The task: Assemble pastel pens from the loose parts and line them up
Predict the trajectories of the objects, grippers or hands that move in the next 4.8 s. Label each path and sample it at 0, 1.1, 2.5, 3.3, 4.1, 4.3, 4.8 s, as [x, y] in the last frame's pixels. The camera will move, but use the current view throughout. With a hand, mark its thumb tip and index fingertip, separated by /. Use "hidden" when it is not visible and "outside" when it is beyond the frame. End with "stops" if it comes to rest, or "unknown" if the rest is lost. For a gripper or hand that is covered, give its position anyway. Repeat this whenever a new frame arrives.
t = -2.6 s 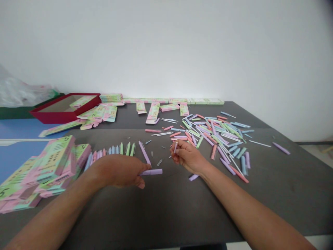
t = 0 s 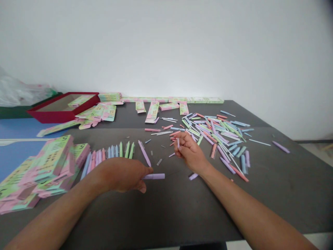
purple pen barrel: [154, 176] [154, 176] [148, 163] [151, 167] [152, 169] [154, 167] [159, 158]
small purple pen plunger: [178, 143] [177, 143] [163, 160] hidden hidden hidden hidden
left hand: [141, 190]/[152, 175] [141, 190]/[152, 174] [137, 176]/[149, 166] [139, 181]/[147, 171] [141, 184]/[150, 170] [144, 182]/[151, 170] [151, 172]/[153, 154]
right hand: [178, 149]/[175, 138] [176, 149]/[175, 139] [170, 160]/[159, 159] [163, 166]/[157, 157] [159, 176]/[157, 165] [161, 169]/[159, 165] [169, 153]/[168, 153]

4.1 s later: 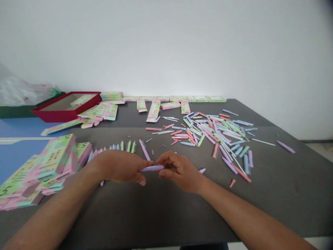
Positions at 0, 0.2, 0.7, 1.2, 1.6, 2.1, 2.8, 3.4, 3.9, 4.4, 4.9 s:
purple pen barrel: [152, 168] [154, 166] [159, 157] [174, 150] [180, 147] [185, 144] [183, 144] [179, 144] [176, 145] stops
left hand: [141, 183]/[150, 169] [145, 181]/[152, 169] [151, 171]/[154, 153] [151, 181]/[156, 159] [153, 186]/[158, 164] [153, 188]/[158, 169] [153, 188]/[157, 175] [153, 193]/[158, 180] stops
right hand: [160, 175]/[157, 164] [161, 169]/[159, 164] [170, 153]/[169, 153] [180, 140]/[180, 137] [185, 135]/[187, 137] [186, 133]/[188, 137] [188, 133]/[189, 133] [187, 137]/[185, 133] [184, 139]/[179, 135] stops

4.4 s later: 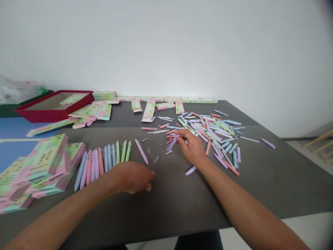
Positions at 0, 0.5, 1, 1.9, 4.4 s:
purple pen barrel: [172, 144] [172, 146] [172, 148] [191, 124] hidden
right hand: [177, 139]/[173, 135] [177, 138]/[175, 135] [176, 136]/[177, 141] [195, 129]/[194, 126] [189, 135]/[188, 131]

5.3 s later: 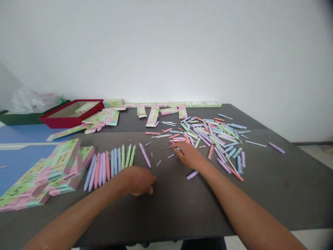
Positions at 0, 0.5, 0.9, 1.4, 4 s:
left hand: [150, 193]/[154, 181] [149, 190]/[155, 178] [152, 193]/[157, 179] [150, 183]/[155, 160] [147, 188]/[157, 167]
right hand: [175, 149]/[171, 149] [179, 145]/[176, 144] [205, 126]/[204, 128] [199, 132]/[199, 132] unknown

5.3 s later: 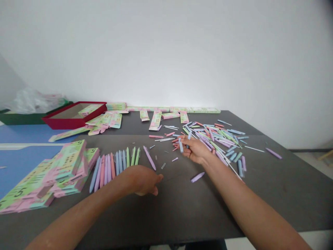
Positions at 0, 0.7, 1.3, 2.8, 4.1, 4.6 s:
blue pen barrel: [181, 145] [173, 152] [159, 169] [149, 157] [151, 160] [149, 159]
blue pen tip section: [189, 137] [178, 158] [169, 170] hidden [195, 144] [191, 160]
left hand: [155, 194]/[163, 177] [155, 195]/[162, 180] [158, 183]/[165, 165] [147, 170]/[156, 147] [147, 175]/[154, 163] [147, 174]/[153, 163]
right hand: [180, 141]/[180, 139] [173, 156]/[170, 150] [159, 174]/[157, 167] [172, 140]/[170, 135] [180, 140]/[171, 136] [179, 158]/[176, 152]

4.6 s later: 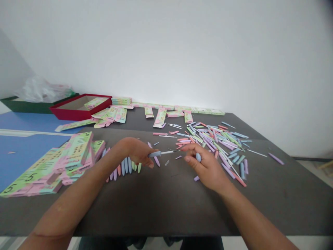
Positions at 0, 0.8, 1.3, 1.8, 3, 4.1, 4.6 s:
blue pen barrel: [155, 154] [153, 152] [152, 149] [152, 148] [151, 151] [153, 152] [154, 152]
blue pen tip section: [198, 158] [197, 152] [175, 145] [173, 145] hidden hidden [183, 139]
white ink refill: [167, 152] [166, 149] [164, 147] [164, 146] [163, 148] [166, 150] [166, 149]
left hand: [152, 169]/[158, 159] [150, 166]/[149, 163] [151, 161]/[159, 144] [150, 162]/[158, 147] [150, 164]/[147, 162] [150, 166]/[148, 165] [150, 167]/[154, 163]
right hand: [187, 155]/[183, 150] [184, 150]/[181, 145] [174, 148]/[174, 147] [172, 147]/[172, 146] [181, 146]/[178, 147] [171, 154]/[168, 149] [178, 142]/[175, 141]

